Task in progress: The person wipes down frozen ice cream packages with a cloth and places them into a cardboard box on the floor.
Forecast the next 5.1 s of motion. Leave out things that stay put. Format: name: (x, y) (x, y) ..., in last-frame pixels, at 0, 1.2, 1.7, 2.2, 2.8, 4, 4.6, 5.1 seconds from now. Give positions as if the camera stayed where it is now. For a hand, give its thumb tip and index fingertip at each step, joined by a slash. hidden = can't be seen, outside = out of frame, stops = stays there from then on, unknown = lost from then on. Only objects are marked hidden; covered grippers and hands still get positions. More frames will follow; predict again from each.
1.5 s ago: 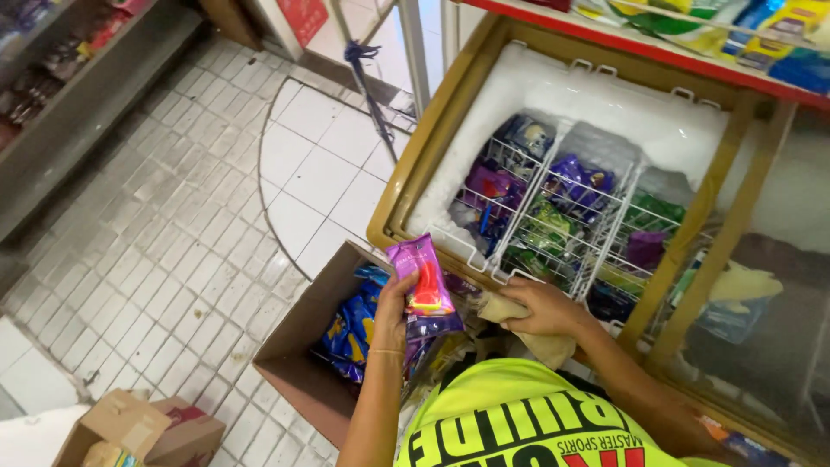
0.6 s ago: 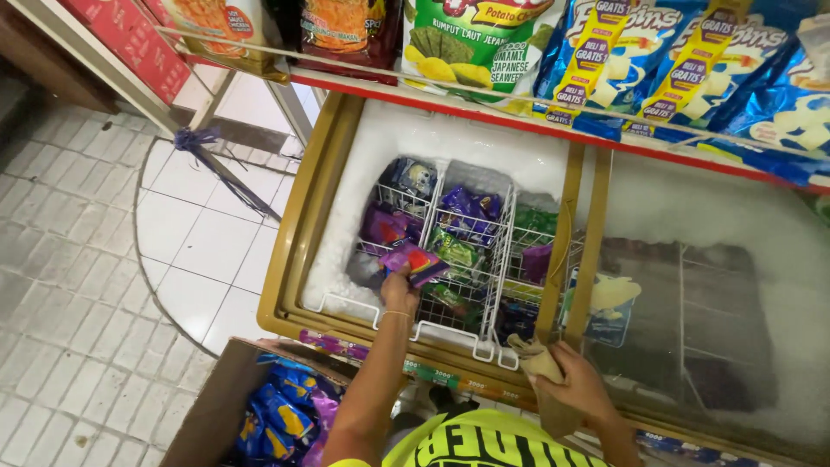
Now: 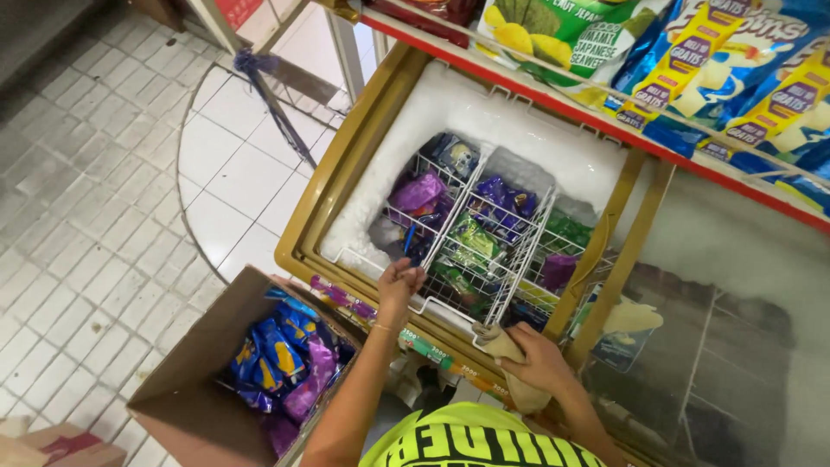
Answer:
beige cloth: (515, 370) (292, 398) (292, 369) (291, 344) (274, 363) (368, 364) (388, 342) (318, 345)
purple ice cream package: (418, 193) (418, 193) (402, 198) (398, 208) (406, 212) stops
purple ice cream package: (313, 376) hidden hidden hidden hidden (301, 364) (308, 369) (246, 373)
left hand: (411, 274)/(408, 262) (274, 407)/(293, 394) unknown
right hand: (499, 361)/(503, 336) (391, 253)/(390, 247) (399, 192)/(402, 188) (408, 201)/(413, 197) (360, 282)/(358, 274) (384, 341)/(349, 343) (399, 329)/(377, 323) (306, 344)/(316, 312)

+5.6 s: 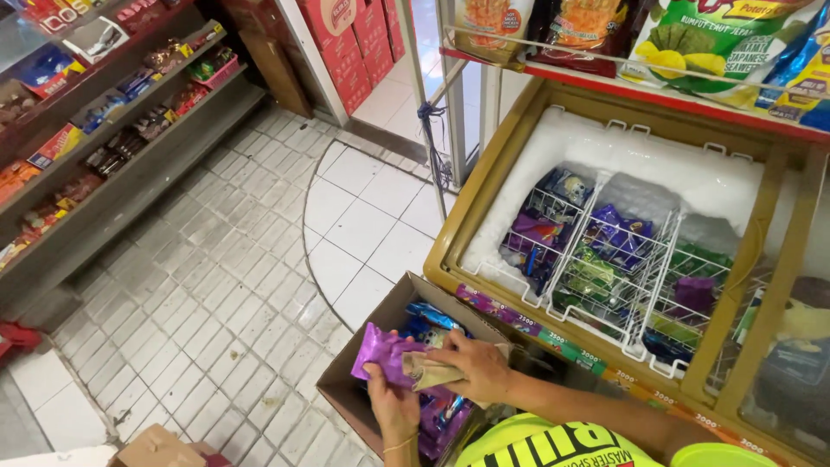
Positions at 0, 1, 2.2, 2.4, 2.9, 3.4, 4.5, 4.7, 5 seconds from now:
beige cloth: (438, 368) (424, 393) (470, 412) (502, 386) (500, 351) (517, 343) (493, 333) (470, 358) (466, 369)
purple ice cream package: (392, 355) (424, 427) (375, 396) (381, 374) (441, 336) (460, 312) (422, 318) (395, 322) (387, 344)
left hand: (366, 365)/(380, 337) (394, 405)/(412, 406) (325, 405)/(351, 371) (316, 385)/(344, 348) (381, 332)/(409, 308) (457, 326)/(430, 302) (404, 320)/(420, 304) (393, 332)/(401, 316) (385, 350)/(383, 336)
right hand: (444, 385)/(430, 357) (416, 398)/(417, 369) (469, 428)/(462, 398) (487, 375)/(491, 360) (510, 333)/(493, 339) (518, 325)/(500, 319) (480, 347)/(470, 313) (464, 370)/(455, 338) (454, 375)/(448, 349)

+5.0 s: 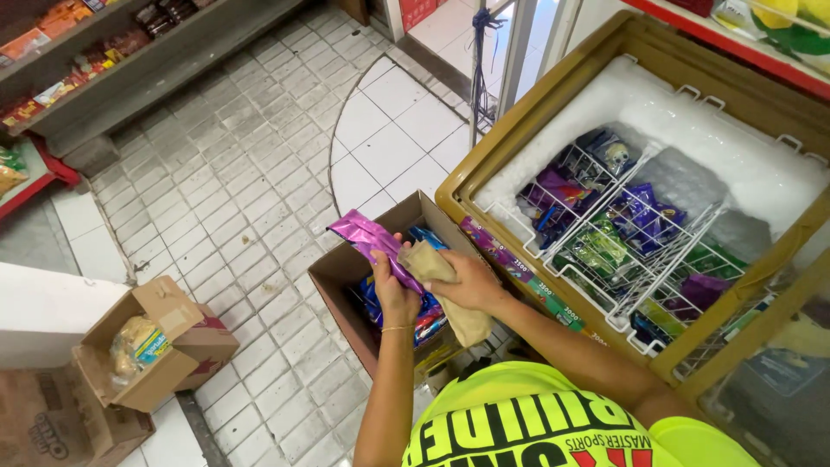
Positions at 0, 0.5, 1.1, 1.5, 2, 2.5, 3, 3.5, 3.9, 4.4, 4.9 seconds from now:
beige cloth: (444, 288) (444, 290) (455, 273) (448, 294) (463, 260) (446, 252) (443, 256) (443, 261) (445, 266) (440, 269) (454, 256)
purple ice cream package: (376, 248) (376, 260) (380, 263) (366, 258) (402, 245) (406, 245) (408, 247) (408, 254) (410, 256) (402, 254) (385, 248)
left hand: (373, 252)/(375, 241) (372, 263)/(363, 252) (368, 267)/(379, 252) (351, 260)/(370, 244) (402, 249)/(402, 235) (413, 258)/(403, 240) (416, 255)/(400, 238) (436, 287)/(400, 244) (435, 293)/(400, 246) (429, 295)/(398, 250) (418, 267)/(395, 246)
right hand: (430, 289)/(432, 266) (423, 291)/(424, 271) (435, 269)/(442, 250) (439, 304)/(439, 281) (437, 261)/(461, 225) (426, 262)/(440, 220) (427, 267)/(440, 222) (434, 270)/(439, 230) (433, 272)/(440, 235) (429, 273)/(434, 239) (438, 261)/(446, 228)

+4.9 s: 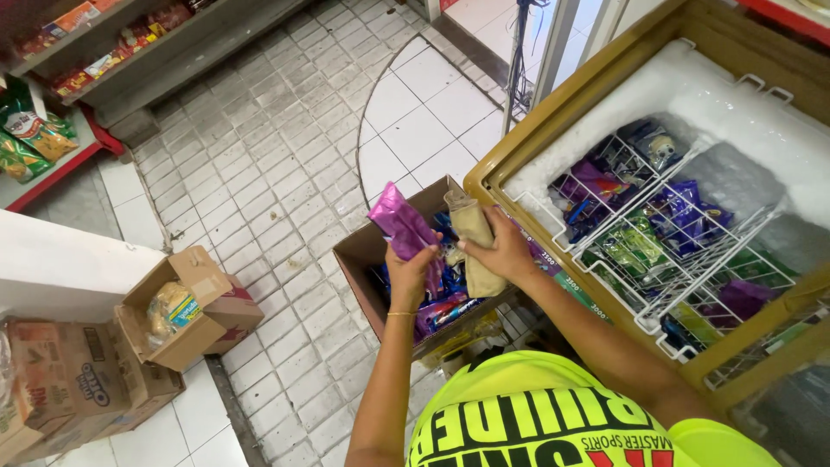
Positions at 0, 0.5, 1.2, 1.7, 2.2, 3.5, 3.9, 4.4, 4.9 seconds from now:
beige cloth: (476, 243) (474, 282) (468, 289) (472, 286) (474, 272) (511, 247) (506, 266) (506, 274) (493, 266)
purple ice cream package: (406, 231) (394, 224) (401, 228) (423, 223) (400, 212) (431, 225) (449, 241) (458, 243) (448, 240)
left hand: (439, 251)/(417, 229) (427, 231)/(410, 219) (428, 233)/(420, 227) (443, 239)/(430, 219) (396, 208)/(404, 202) (390, 219)/(435, 197) (443, 219)/(433, 224) (434, 219)/(448, 223) (418, 229)/(454, 221)
right hand: (459, 247)/(469, 213) (459, 286)/(457, 251) (452, 291)/(446, 258) (467, 294)/(462, 265) (477, 283)/(469, 257) (495, 239)/(502, 214) (500, 254)/(497, 248) (498, 260)/(497, 258) (477, 268)/(487, 232)

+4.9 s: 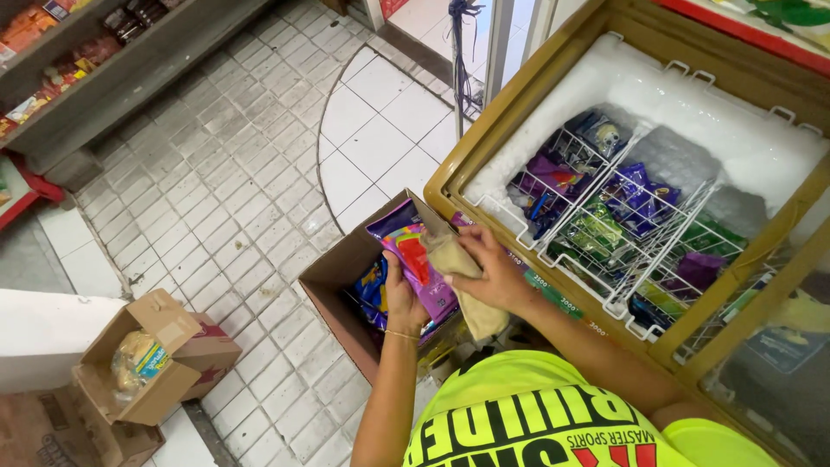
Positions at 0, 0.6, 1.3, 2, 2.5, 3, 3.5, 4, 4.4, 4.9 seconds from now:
beige cloth: (462, 279) (448, 308) (446, 289) (470, 334) (455, 334) (445, 320) (444, 246) (406, 313) (438, 338) (422, 265)
purple ice cream package: (415, 258) (420, 247) (439, 285) (408, 265) (404, 260) (400, 253) (408, 286) (375, 262) (356, 254) (396, 267)
left hand: (383, 251)/(418, 238) (387, 246)/(426, 244) (393, 267)/(437, 273) (375, 253)/(409, 246) (368, 254)/(404, 244) (382, 247)/(406, 233) (381, 261)/(424, 267) (343, 247)/(387, 245) (316, 239)/(368, 229) (356, 245)/(400, 242)
right hand: (446, 283)/(451, 246) (455, 318)/(438, 291) (451, 297)/(437, 266) (466, 344)/(444, 317) (440, 340)/(423, 306) (436, 328)/(427, 298) (440, 255)/(441, 225) (399, 322)/(395, 292) (435, 349)/(428, 323) (412, 277)/(414, 243)

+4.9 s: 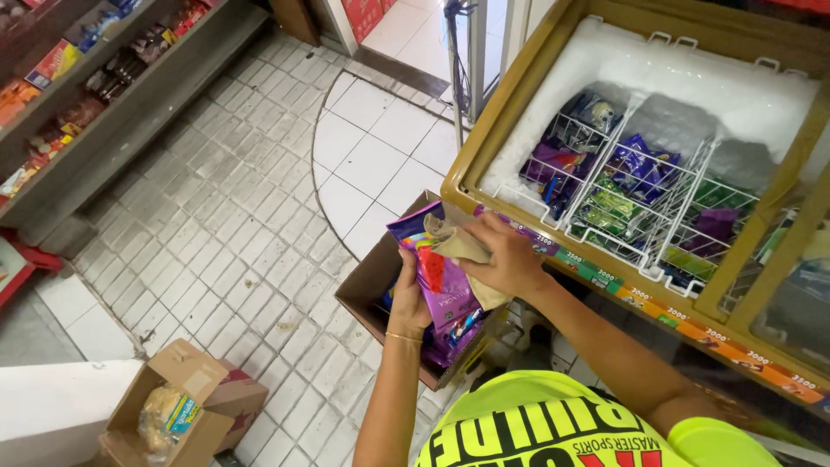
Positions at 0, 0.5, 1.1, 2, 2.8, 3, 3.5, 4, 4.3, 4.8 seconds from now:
beige cloth: (469, 257) (464, 303) (496, 286) (530, 233) (585, 262) (586, 264) (581, 229) (551, 248) (549, 261) (679, 205)
purple ice cream package: (436, 266) (408, 242) (426, 239) (485, 268) (517, 260) (520, 257) (499, 220) (511, 211) (503, 211) (639, 188)
left hand: (394, 249)/(435, 241) (364, 230)/(409, 208) (384, 221)/(430, 204) (494, 284)/(494, 261) (520, 286)/(536, 268) (515, 276)/(534, 257) (465, 231)/(473, 226) (511, 179)/(510, 178) (495, 169)/(492, 181) (454, 214)/(456, 220)
right hand: (461, 271)/(459, 237) (469, 321)/(458, 291) (496, 298)/(491, 270) (526, 242)/(525, 217) (578, 277)/(559, 252) (577, 274)/(557, 248) (566, 229)/(567, 217) (555, 228)/(539, 232) (544, 244)/(533, 243) (660, 197)/(672, 193)

